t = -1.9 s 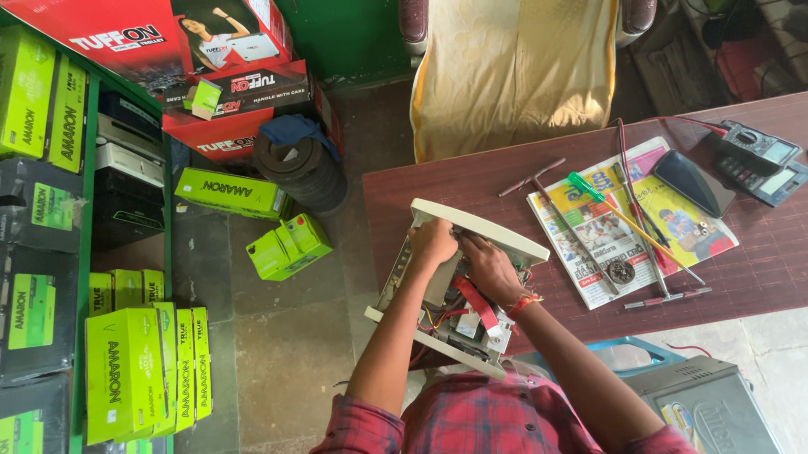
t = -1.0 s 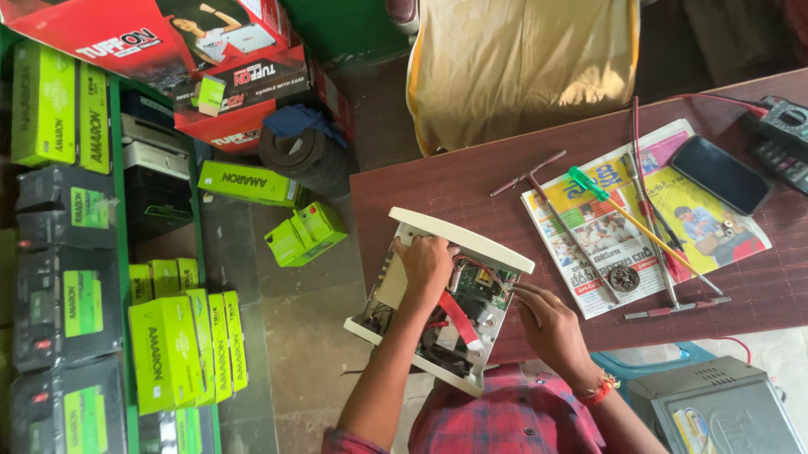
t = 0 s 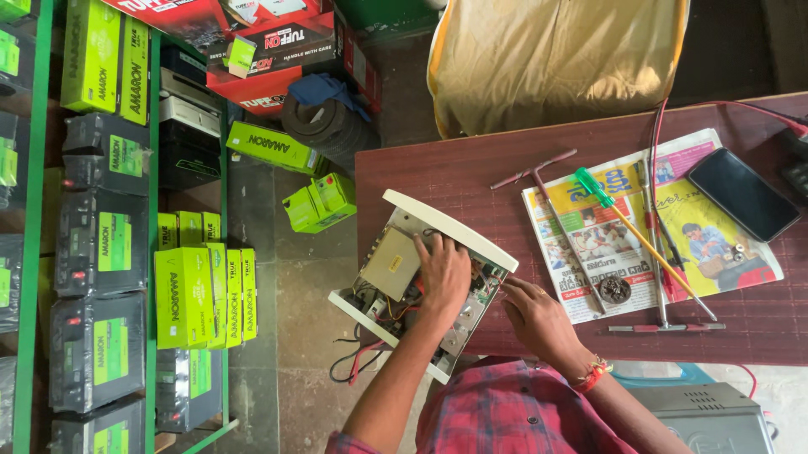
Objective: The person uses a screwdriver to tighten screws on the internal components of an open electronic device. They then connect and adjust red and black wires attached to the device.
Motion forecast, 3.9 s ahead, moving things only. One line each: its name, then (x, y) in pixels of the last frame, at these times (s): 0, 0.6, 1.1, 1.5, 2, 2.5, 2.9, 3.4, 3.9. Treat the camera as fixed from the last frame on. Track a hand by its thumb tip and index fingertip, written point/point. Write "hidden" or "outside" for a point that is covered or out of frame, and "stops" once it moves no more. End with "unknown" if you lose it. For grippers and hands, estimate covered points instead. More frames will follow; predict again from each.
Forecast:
open white inverter unit: (424, 285) (435, 285) (431, 284) (438, 282) (434, 280) (439, 281) (437, 280) (419, 268) (419, 268)
left hand: (463, 260)/(457, 261) (419, 267)/(423, 251) (388, 313)/(386, 299) (384, 311)/(382, 296) (367, 321)/(363, 307) (384, 360)/(371, 343) (380, 357)/(368, 340) (401, 356)/(360, 308) (393, 348)/(366, 317)
right hand: (505, 303)/(503, 286) (485, 272)/(489, 266) (468, 269)/(469, 255) (474, 270)/(478, 250) (477, 276)/(479, 253) (480, 280)/(479, 263) (483, 292)/(476, 283) (484, 319)/(483, 318) (505, 348)/(502, 341)

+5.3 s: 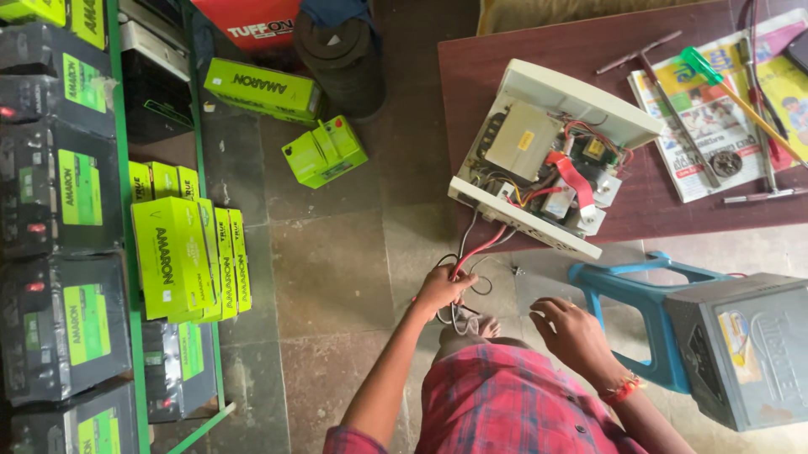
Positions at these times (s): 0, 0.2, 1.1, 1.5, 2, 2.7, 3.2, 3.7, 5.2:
open white inverter unit: (550, 158) (550, 158) (550, 158) (550, 158) (550, 158) (550, 158) (550, 158) (550, 158) (579, 112)
bunch of red and black cables: (460, 275) (465, 286) (431, 251) (428, 261) (450, 282) (468, 301) (501, 312) (495, 278) (469, 310)
left hand: (474, 276)/(465, 283) (468, 273)/(472, 280) (401, 259)/(396, 257) (394, 283)/(393, 283) (415, 297)/(424, 294) (449, 308)/(455, 298) (495, 303)/(494, 293) (481, 277)/(486, 275) (499, 197)/(503, 194)
right hand: (534, 316)/(534, 309) (516, 321)/(519, 308) (491, 296)/(493, 292) (485, 311)/(491, 301) (442, 314)/(437, 309) (469, 342)/(473, 336) (524, 335)/(531, 326) (494, 288)/(493, 285) (445, 332)/(452, 323)

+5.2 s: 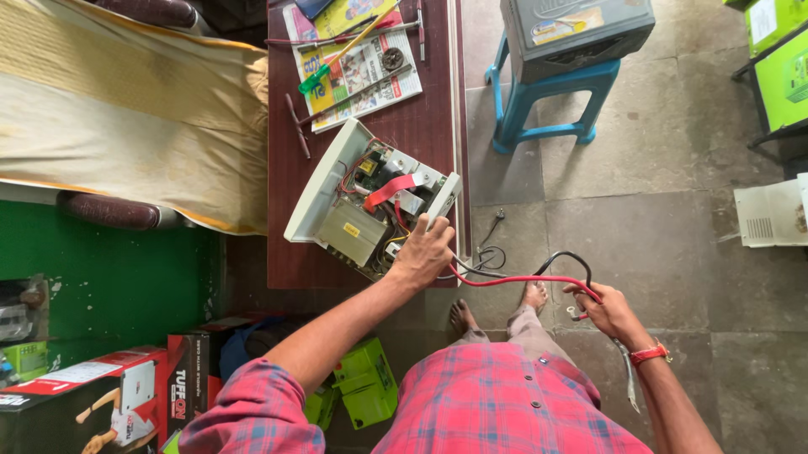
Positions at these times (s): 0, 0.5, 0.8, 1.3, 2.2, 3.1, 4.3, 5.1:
open white inverter unit: (374, 204) (371, 232) stops
bunch of red and black cables: (549, 275) (523, 268) (498, 255) (498, 246) (464, 239) (462, 259) (481, 236) (477, 242)
left hand: (439, 253)/(437, 250) (525, 293)/(510, 246) (507, 281)/(509, 234) (512, 252)/(503, 242) (473, 225)/(478, 228) (437, 262)/(459, 248) (509, 244)/(491, 227) (497, 239)/(489, 240)
right hand: (576, 298)/(566, 290) (540, 283)/(534, 280) (491, 286)/(497, 288) (463, 289)/(464, 288) (498, 261)/(460, 282) (531, 256)/(547, 241) (486, 257)/(483, 241) (452, 287)/(468, 250)

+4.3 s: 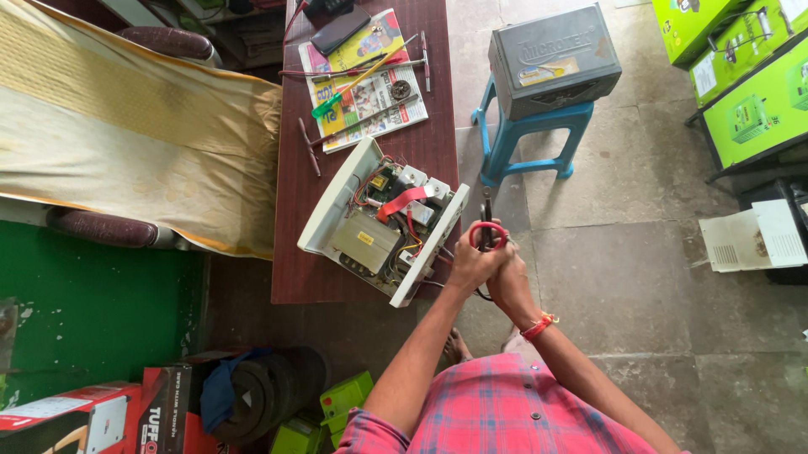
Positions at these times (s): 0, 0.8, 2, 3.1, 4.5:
bunch of red and black cables: (486, 240) (482, 246) (465, 238) (472, 248) (451, 251)
left hand: (514, 248)/(496, 231) (502, 243)/(494, 244) (486, 236)/(488, 237) (504, 274)/(506, 243) (477, 243)/(471, 250)
right hand: (489, 261)/(487, 246) (455, 288)/(472, 253) (509, 315)/(516, 313) (493, 219)/(490, 208) (534, 322)/(520, 309)

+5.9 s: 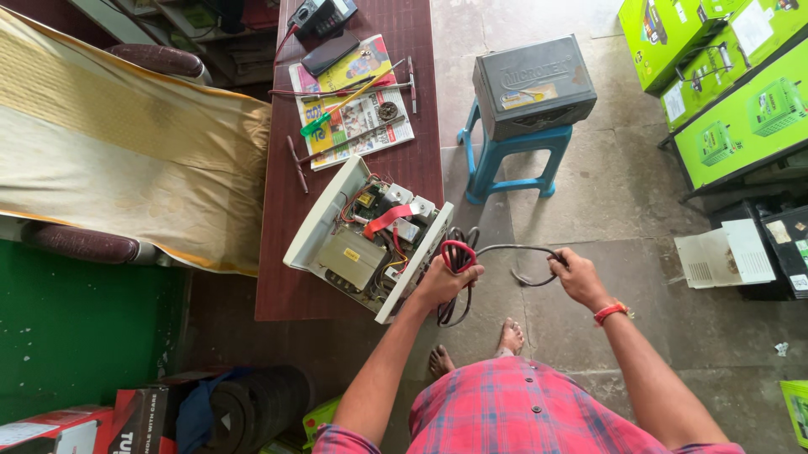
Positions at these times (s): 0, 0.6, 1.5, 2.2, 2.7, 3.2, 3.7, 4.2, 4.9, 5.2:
bunch of red and black cables: (460, 260) (453, 262) (463, 265) (464, 257) (488, 276) (474, 260) (510, 306) (513, 282) (509, 323) (509, 305)
left hand: (479, 270)/(474, 273) (477, 264)/(477, 261) (483, 264)/(478, 268) (486, 259)/(475, 271) (489, 292)/(479, 277) (478, 276)/(469, 270) (487, 301)/(486, 299) (490, 293)/(487, 274) (500, 320)/(502, 318) (487, 311)/(486, 304)
right hand: (550, 260)/(551, 257) (490, 295)/(478, 265) (494, 249)/(486, 250) (455, 323)/(466, 266) (460, 307)/(462, 304) (508, 338)/(508, 332) (550, 271)/(549, 266) (507, 324)/(503, 324) (544, 334)/(542, 334) (513, 308)/(507, 300)

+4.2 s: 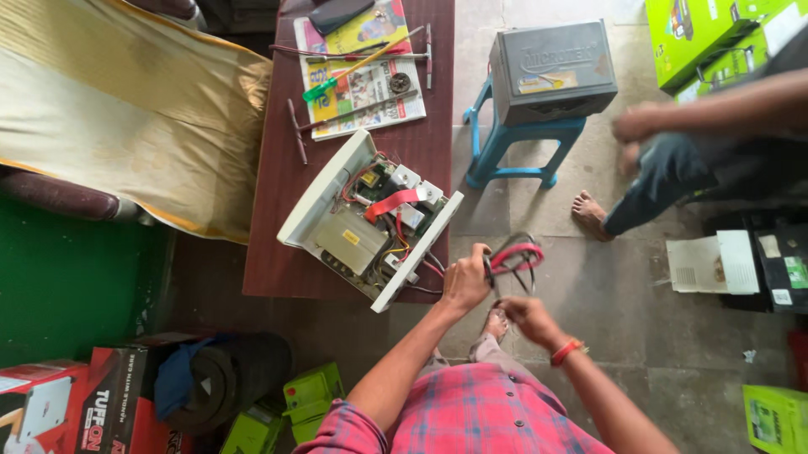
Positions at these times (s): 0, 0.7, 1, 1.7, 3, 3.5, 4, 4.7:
bunch of red and black cables: (510, 262) (505, 305) (506, 287) (500, 297) (496, 283) (513, 296) (521, 299) (509, 287)
left hand: (487, 274)/(485, 254) (494, 300)/(496, 298) (485, 293)/(485, 286) (480, 286)/(481, 284) (499, 290)/(483, 260) (514, 307)/(488, 301) (524, 323)/(511, 292) (488, 284)/(501, 278)
right hand: (500, 303)/(495, 303) (542, 319)/(540, 319) (508, 288)/(502, 280) (490, 282)/(492, 270) (486, 296)/(483, 294) (483, 335)/(492, 326) (489, 340)/(493, 323) (472, 317)/(486, 298)

